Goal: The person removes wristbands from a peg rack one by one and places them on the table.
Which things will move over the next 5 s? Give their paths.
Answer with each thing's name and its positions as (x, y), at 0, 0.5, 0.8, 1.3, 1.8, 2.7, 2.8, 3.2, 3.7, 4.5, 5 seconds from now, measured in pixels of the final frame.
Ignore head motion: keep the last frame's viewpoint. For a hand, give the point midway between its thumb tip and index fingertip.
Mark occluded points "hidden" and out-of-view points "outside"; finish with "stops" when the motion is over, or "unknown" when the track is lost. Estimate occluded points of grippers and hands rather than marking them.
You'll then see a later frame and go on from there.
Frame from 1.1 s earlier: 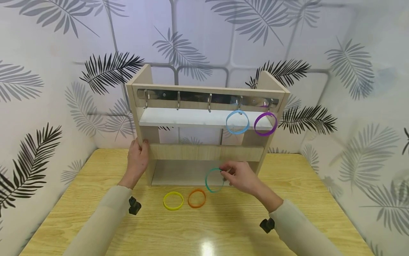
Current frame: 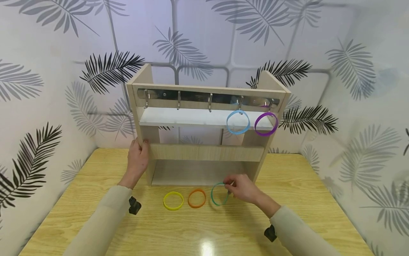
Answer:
right hand: (223, 181) (222, 183) (221, 183) (221, 183) (222, 182) (225, 176) (224, 175) (226, 169) (230, 159) (240, 134) (245, 122)

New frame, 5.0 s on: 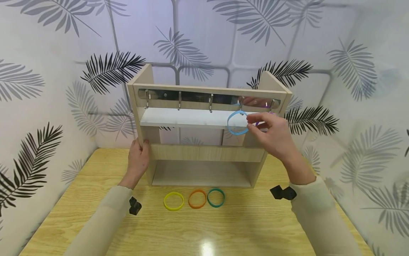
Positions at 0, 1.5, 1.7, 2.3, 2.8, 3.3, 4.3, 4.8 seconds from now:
light blue wristband: (238, 123) (236, 123) (235, 123) (236, 124) (237, 125) (237, 130) (238, 151) (236, 165)
right hand: (246, 123) (242, 117) (241, 118) (244, 118) (245, 119) (245, 122) (243, 143) (240, 156)

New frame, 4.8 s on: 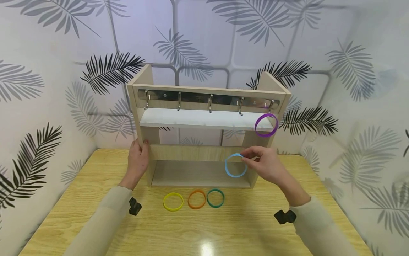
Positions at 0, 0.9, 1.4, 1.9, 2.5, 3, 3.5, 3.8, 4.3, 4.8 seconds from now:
light blue wristband: (236, 166) (236, 184) (237, 193) (238, 196) stops
right hand: (240, 156) (238, 173) (238, 181) (239, 183) (239, 183) (239, 184) (239, 183) (241, 181) (242, 179) (246, 170)

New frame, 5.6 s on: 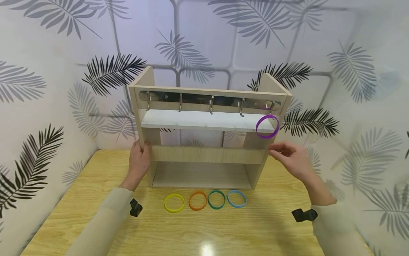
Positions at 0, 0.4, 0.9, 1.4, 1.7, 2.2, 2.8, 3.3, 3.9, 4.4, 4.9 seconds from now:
purple wristband: (267, 127) (267, 127) (267, 127) (267, 126) (267, 127) (267, 128) (267, 128) (266, 129) (264, 138) (262, 150) (258, 161)
right hand: (266, 149) (274, 139) (277, 131) (273, 128) (272, 127) (272, 126) (274, 126) (272, 125) (270, 131) (267, 143) (262, 153)

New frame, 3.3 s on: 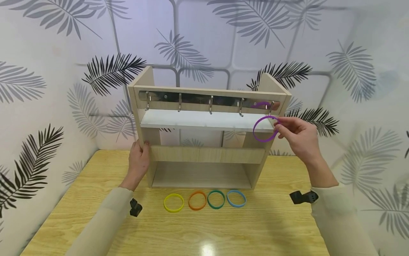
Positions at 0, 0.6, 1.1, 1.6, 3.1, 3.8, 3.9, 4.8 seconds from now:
purple wristband: (265, 129) (264, 138) (261, 150) (258, 160) (255, 196) (259, 199) stops
right hand: (272, 124) (269, 131) (266, 143) (262, 152) (257, 183) (260, 186) stops

